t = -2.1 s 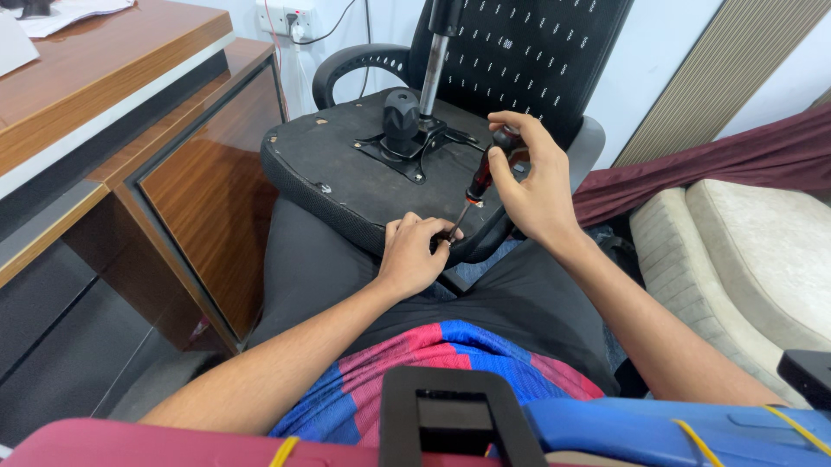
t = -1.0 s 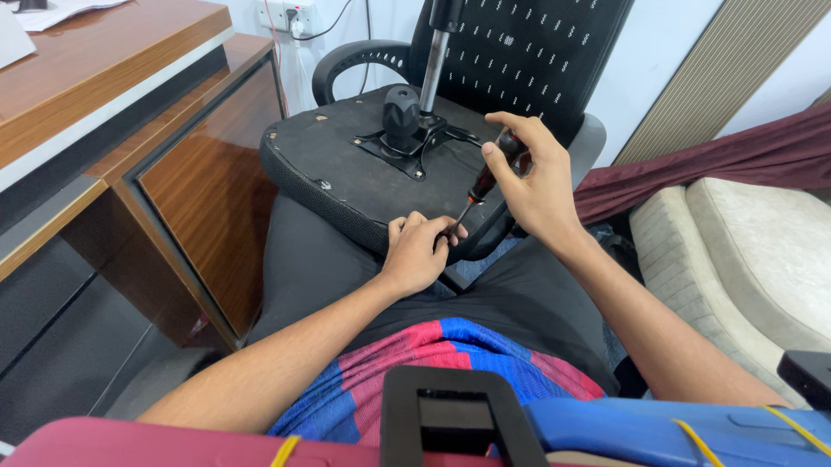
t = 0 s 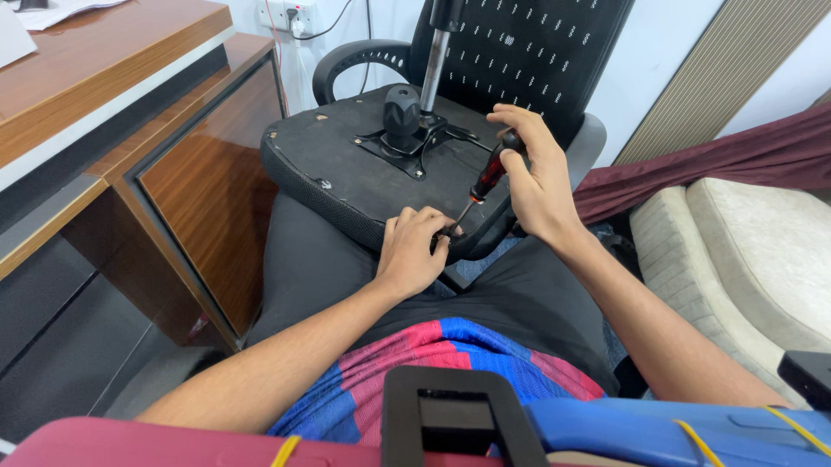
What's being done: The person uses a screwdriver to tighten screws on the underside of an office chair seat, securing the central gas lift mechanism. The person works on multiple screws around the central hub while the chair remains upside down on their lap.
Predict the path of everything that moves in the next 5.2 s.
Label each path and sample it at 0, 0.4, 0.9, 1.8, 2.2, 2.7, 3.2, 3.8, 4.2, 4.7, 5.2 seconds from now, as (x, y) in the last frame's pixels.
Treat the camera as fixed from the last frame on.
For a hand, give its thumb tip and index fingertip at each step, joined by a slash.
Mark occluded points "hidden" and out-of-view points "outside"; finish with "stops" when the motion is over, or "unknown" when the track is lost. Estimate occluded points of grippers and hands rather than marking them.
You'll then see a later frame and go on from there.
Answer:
right hand: (508, 152)/(494, 112) (495, 148)/(498, 120) (499, 150)/(494, 107) (496, 147)/(493, 108) (496, 151)/(493, 113) (491, 150)/(493, 116) (503, 148)/(495, 109) (491, 147)/(491, 120) (500, 148)/(494, 112) (488, 146)/(493, 122) (496, 147)/(497, 111)

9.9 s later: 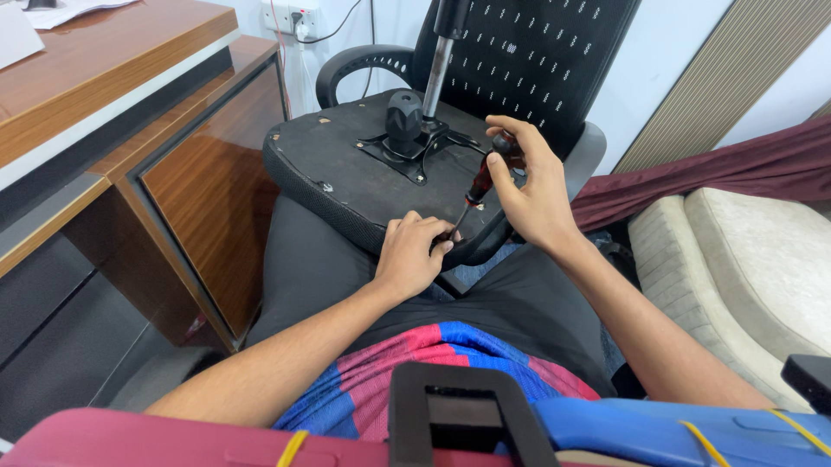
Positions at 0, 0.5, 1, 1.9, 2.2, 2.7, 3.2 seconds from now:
left hand: (451, 244)/(455, 238) (449, 243)/(455, 241) (482, 218)/(464, 191) (482, 197)/(481, 175) (482, 198)/(481, 174) (490, 196)/(479, 173) (473, 194)/(480, 171)

